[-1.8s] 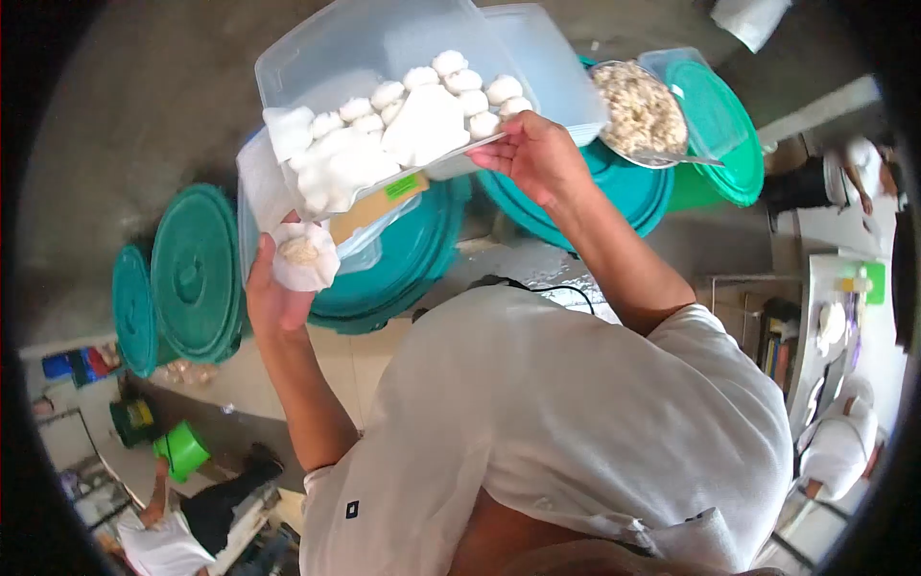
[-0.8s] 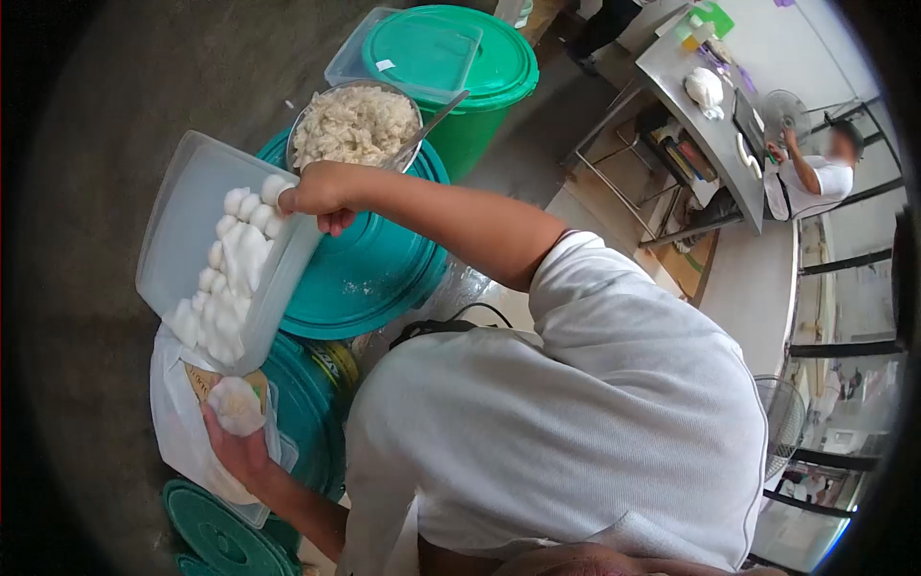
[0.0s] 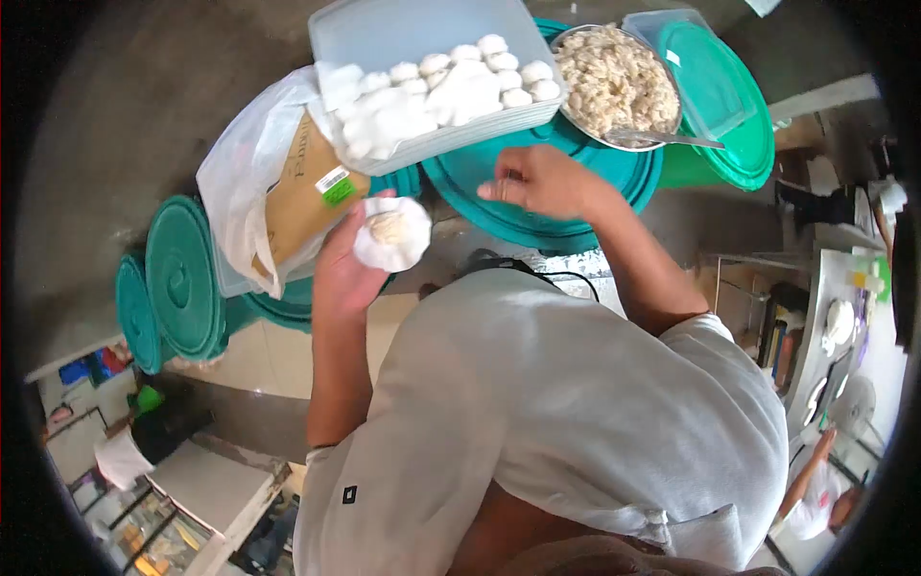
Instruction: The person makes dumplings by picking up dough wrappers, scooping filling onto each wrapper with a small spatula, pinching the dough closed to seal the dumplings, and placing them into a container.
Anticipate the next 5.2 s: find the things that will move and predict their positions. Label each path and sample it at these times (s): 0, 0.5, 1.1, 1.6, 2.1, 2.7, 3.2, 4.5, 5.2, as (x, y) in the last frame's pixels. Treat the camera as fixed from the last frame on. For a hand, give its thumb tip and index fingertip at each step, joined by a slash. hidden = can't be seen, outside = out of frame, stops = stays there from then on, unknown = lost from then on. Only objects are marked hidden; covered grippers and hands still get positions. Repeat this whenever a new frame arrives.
white dough dumpling: (390, 232) (367, 253) (454, 245) (631, 222) (638, 223) (636, 219) (640, 218) (639, 221) (653, 220)
left hand: (355, 207)/(385, 195) (331, 230)/(364, 217) (405, 216)/(446, 207) (629, 201)/(628, 190) (643, 203)/(637, 198) (647, 205)/(640, 206) (642, 211)/(636, 208) (636, 214)/(632, 210) (643, 225)/(640, 206)
right hand: (485, 194)/(510, 181) (440, 192)/(459, 182) (502, 247)/(491, 214) (657, 218)/(655, 207) (664, 217)/(658, 209) (655, 216)/(649, 211) (653, 218)/(649, 211) (654, 222)/(646, 212) (669, 220)/(662, 210)

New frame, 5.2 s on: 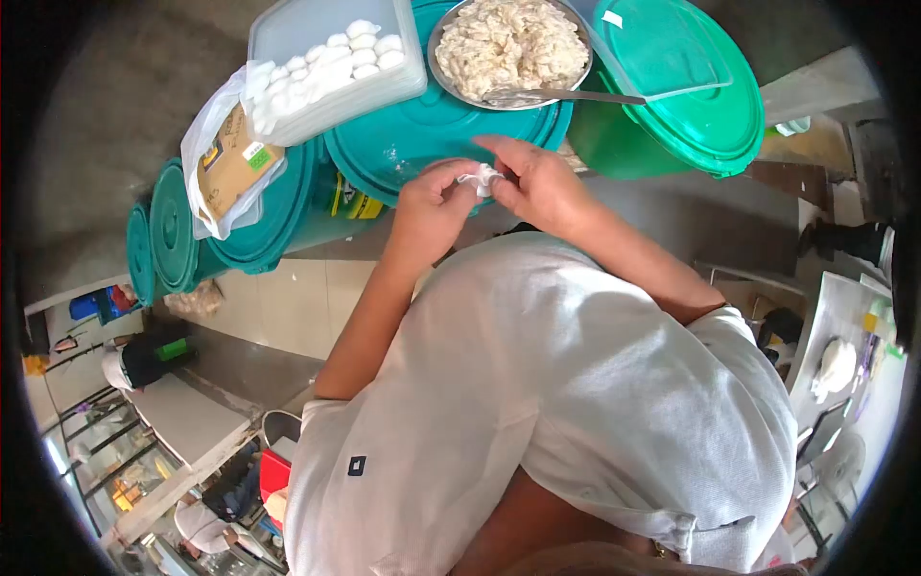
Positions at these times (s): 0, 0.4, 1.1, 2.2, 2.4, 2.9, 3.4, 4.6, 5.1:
white dough dumpling: (481, 179) (494, 169) (499, 174) (484, 155) (504, 159) (504, 163) (427, 145) (389, 30) (387, 29)
left hand: (470, 185)/(474, 165) (482, 173)/(488, 158) (483, 169)/(485, 156) (484, 164)/(483, 143) (498, 172)/(489, 133) (486, 158)/(500, 149) (406, 144)/(422, 133) (301, 149)/(312, 151) (323, 62)/(315, 59)
right hand: (497, 178)/(488, 166) (516, 174)/(508, 160) (513, 173)/(510, 164) (518, 148)/(513, 160) (517, 153)/(514, 165) (522, 148)/(513, 160) (441, 170)/(430, 137) (379, 32)/(386, 24) (468, 27)/(475, 16)

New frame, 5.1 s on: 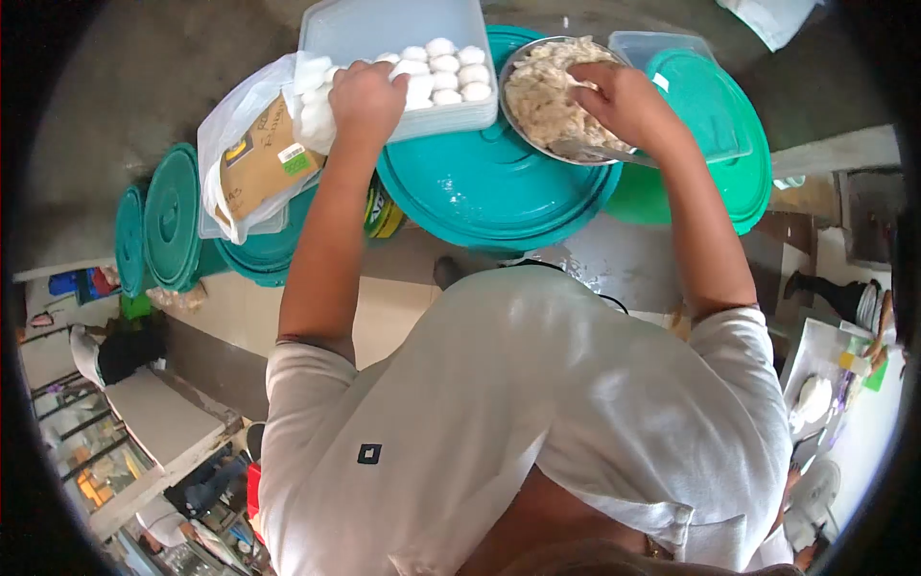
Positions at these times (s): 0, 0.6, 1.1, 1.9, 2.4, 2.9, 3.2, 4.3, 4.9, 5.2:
white dough dumpling: (410, 81) (418, 83) (518, 179) (523, 174) (528, 160) (538, 153) (540, 145) (544, 135) (549, 141) (551, 143)
small metal spatula: (597, 151) (593, 159) (589, 151) (590, 147) (564, 175) (575, 181) (595, 180) (614, 164) (602, 173) (602, 175)
left hand: (404, 76)/(391, 68) (397, 52)/(399, 54) (510, 183)/(514, 156) (517, 148)/(521, 149) (511, 129)/(519, 124) (525, 123)/(536, 119) (526, 121)/(539, 116) (534, 106)/(547, 100) (543, 112)/(554, 105) (545, 114)/(558, 110)
right hand: (578, 88)/(578, 74) (647, 188)/(644, 174) (639, 177)/(620, 163) (638, 171)/(624, 161) (615, 212)/(600, 190) (629, 214)/(620, 194) (649, 215)/(640, 200) (649, 193)/(639, 179) (641, 209)/(633, 190) (641, 209)/(633, 188)

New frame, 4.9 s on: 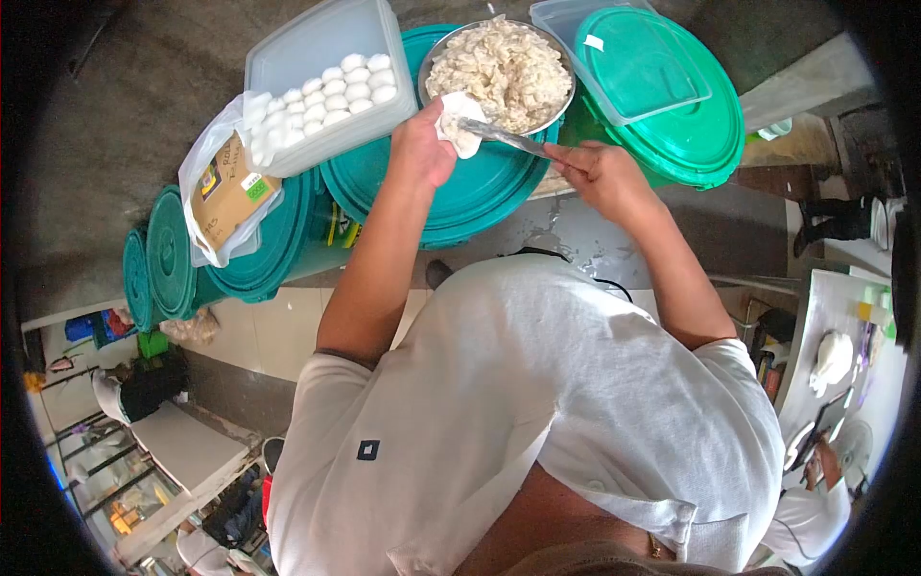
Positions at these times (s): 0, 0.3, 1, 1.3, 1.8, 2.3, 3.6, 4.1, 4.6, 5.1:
white dough dumpling: (460, 124) (463, 125) (477, 140) (464, 155) (434, 182) (408, 195) (429, 197) (437, 199) stops
small metal spatula: (521, 143) (517, 144) (547, 137) (557, 134) stops
left hand: (440, 97)/(457, 88) (443, 98)/(462, 91) (441, 112)/(474, 104) (428, 129)/(465, 119) (406, 166)/(430, 163) (388, 186)/(406, 185) (425, 189)/(434, 186) (436, 188)/(441, 187) (432, 189)/(437, 188) (430, 193)/(434, 191)
right hand: (562, 169)/(550, 151) (559, 169)/(545, 149) (507, 169)/(507, 137) (499, 175)/(496, 157) (466, 179)/(460, 175) (434, 185)/(429, 187) (449, 196)/(436, 177) (456, 193)/(452, 188) stops

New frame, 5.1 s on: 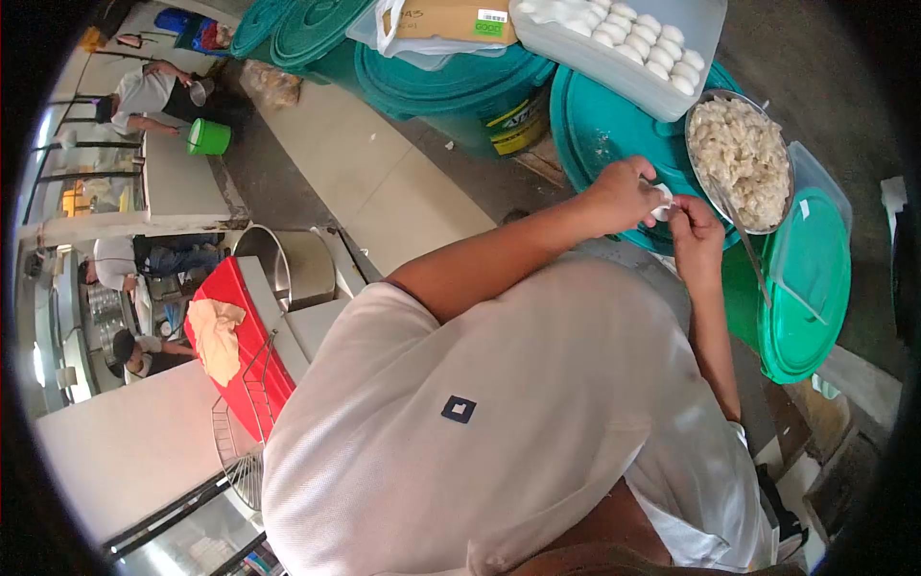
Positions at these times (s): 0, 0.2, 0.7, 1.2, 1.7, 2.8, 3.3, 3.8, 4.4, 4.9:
white dough dumpling: (661, 202) (659, 210) (659, 211) (662, 210) (664, 215) (666, 217) stops
left hand: (660, 192)/(656, 192) (661, 203)/(659, 204) (659, 202)/(657, 206) (661, 196)/(660, 192) (655, 208)/(653, 205) (655, 213)/(662, 201) (659, 205)/(660, 201) (663, 214)/(664, 206) (669, 198)/(676, 221) (668, 197)/(676, 216)
right hand: (673, 211)/(671, 202) (672, 215)/(670, 205) (672, 220)/(672, 210) (678, 220)/(677, 214) (677, 222)/(678, 218) (677, 224)/(679, 207) (674, 222)/(677, 218) (682, 222)/(683, 221) (683, 222)/(677, 215) (682, 226)/(674, 214)

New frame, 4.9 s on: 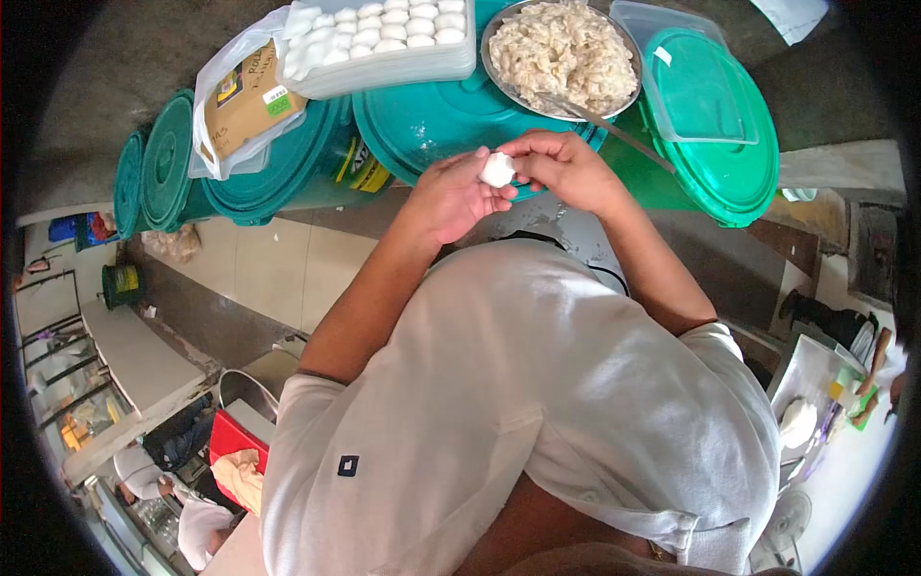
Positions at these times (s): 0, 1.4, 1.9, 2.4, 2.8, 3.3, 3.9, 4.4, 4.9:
white dough dumpling: (498, 170) (492, 156) (438, 136) outside outside outside outside outside outside
folded white dough wrapper: (301, 22) (301, 22) (301, 22) (301, 22) (301, 22) (301, 22) (301, 22) (285, 16) outside
left hand: (481, 150)/(504, 159) (475, 146)/(490, 144) (418, 129)/(435, 127) (381, 136)/(394, 135) (357, 142)/(370, 144) (396, 81)/(366, 52) (323, 92)/(313, 88) (313, 118)/(313, 110) (290, 107)/(305, 103)
right hand: (513, 165)/(500, 159) (510, 147)/(500, 154) (451, 154)/(442, 120) outside outside outside outside (283, 37)/(291, 27) outside

